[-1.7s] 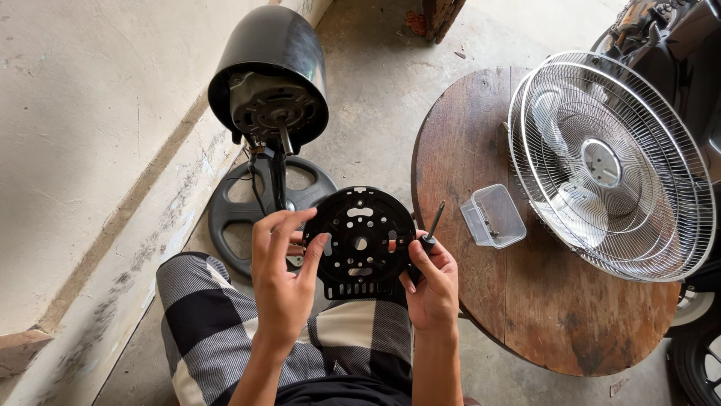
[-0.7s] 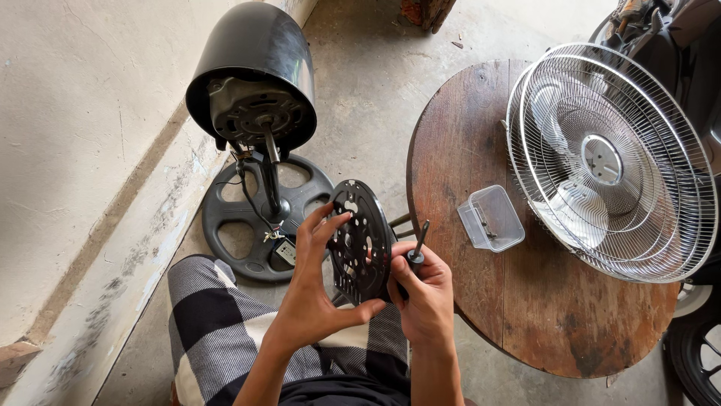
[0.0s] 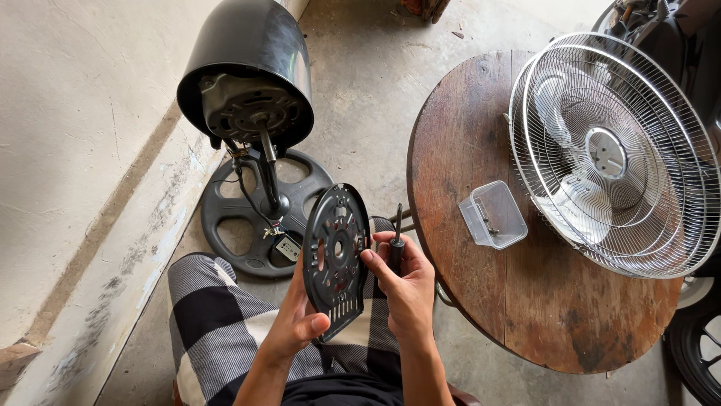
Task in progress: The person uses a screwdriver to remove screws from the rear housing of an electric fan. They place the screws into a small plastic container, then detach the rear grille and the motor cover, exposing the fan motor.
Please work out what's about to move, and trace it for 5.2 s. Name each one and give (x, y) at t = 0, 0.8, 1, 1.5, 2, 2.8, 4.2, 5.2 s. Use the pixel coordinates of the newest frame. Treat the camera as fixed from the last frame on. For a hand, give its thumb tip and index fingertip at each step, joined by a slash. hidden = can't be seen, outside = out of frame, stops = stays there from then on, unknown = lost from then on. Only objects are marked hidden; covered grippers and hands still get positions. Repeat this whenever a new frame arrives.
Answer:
round black perforated plate: (338, 255) (363, 243) (375, 247) (415, 234) (486, 254) (593, 226) (595, 191) (595, 191)
black-handled screwdriver: (397, 245) (427, 245) (446, 247) (481, 277) (524, 305) (617, 290) (588, 249) (583, 253)
left hand: (322, 319)/(322, 233) (328, 269)/(346, 241) (334, 261)/(358, 250) (370, 240)/(389, 232) (460, 241)/(467, 242) (522, 272)/(545, 263) (545, 215)/(533, 213) (541, 228)/(530, 222)
right hand: (365, 254)/(376, 238) (405, 248)/(408, 241) (423, 248)/(426, 243) (455, 280)/(459, 268) (497, 312)/(503, 291) (591, 290)/(598, 274) (579, 249)/(581, 239) (568, 250)/(577, 245)

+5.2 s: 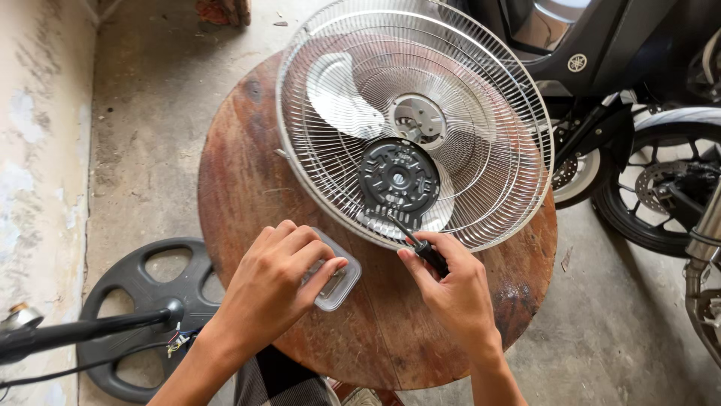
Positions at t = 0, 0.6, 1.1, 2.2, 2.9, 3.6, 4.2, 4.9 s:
black-handled screwdriver: (419, 246) (308, 286) (164, 334) (67, 285) (67, 263) (55, 253) (51, 245) (26, 230)
left hand: (340, 266)/(327, 264) (195, 336)/(185, 332) outside outside outside outside outside outside
right hand: (402, 252)/(413, 238) (288, 299)/(302, 274) (143, 355)/(159, 322) (49, 298)/(48, 275) (51, 283)/(53, 241) (39, 274)/(42, 231) (37, 263)/(40, 222) (20, 240)/(28, 212)

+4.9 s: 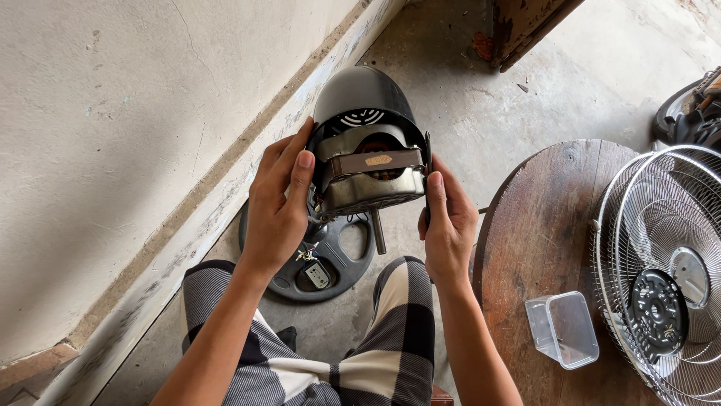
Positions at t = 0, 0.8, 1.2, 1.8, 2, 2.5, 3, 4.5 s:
black-handled screwdriver: (429, 169) (432, 164) (435, 155) (477, 148) (496, 169) (531, 244) (521, 332) (412, 367)
black dome-shaped motor cover: (366, 111) (378, 111) (378, 113) (422, 121) (442, 140) (471, 208) (447, 287) (356, 332)
left hand: (306, 154)/(310, 122) (311, 134)/(327, 112) (318, 168)/(322, 134) (344, 190)/(320, 146) (357, 205)/(322, 152) (406, 264)/(377, 223) (411, 313)/(396, 268) (306, 324)/(315, 293)
right hand: (436, 179)/(428, 154) (415, 167)/(429, 147) (419, 158)/(429, 142) (459, 148)/(470, 140) (479, 171)/(488, 159) (512, 239)/(525, 227) (496, 322)/(510, 309) (423, 340)/(400, 309)

